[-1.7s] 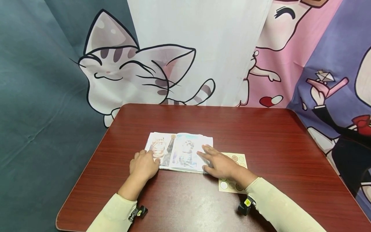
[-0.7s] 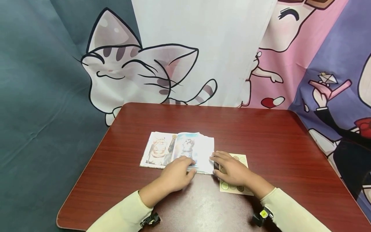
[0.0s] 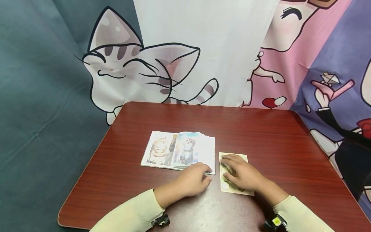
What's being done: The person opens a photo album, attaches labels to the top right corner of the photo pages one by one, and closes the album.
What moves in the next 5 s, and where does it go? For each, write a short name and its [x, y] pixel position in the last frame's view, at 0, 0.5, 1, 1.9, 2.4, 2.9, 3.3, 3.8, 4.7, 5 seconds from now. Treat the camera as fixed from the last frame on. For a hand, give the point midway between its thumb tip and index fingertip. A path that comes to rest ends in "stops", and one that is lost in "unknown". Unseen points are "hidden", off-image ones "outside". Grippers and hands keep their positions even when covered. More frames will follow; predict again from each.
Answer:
left hand: [211, 176] [217, 176] [222, 172] [222, 163] [224, 165] [225, 163] stops
right hand: [223, 168] [228, 172] [230, 176] [230, 172] [232, 164] [232, 165] [232, 166] stops

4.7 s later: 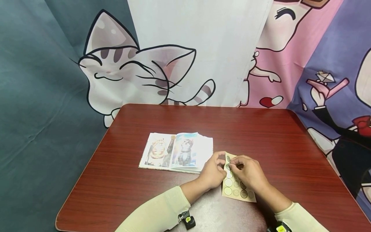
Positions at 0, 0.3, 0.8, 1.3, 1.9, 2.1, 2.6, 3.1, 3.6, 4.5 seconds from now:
round gold sticker: [229, 166] [229, 166] [229, 167] [230, 166] [230, 164] [229, 161] [225, 154] [219, 148] [210, 143] [200, 136]
left hand: [225, 164] [225, 164] [224, 163] [222, 164] [220, 164] [214, 165] [197, 166] [198, 176] [196, 177] [196, 179]
right hand: [231, 166] [232, 167] [234, 169] [234, 169] [233, 166] [232, 163] [228, 156] [220, 149] [212, 144] [201, 136]

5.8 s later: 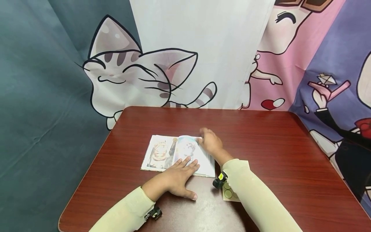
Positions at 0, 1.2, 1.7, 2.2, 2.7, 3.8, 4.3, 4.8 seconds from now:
photo album: [179, 155] [179, 155] [179, 155] [179, 155] [181, 155] [192, 154] [196, 154] [199, 156]
right hand: [198, 137] [210, 156] [215, 163] [216, 173] stops

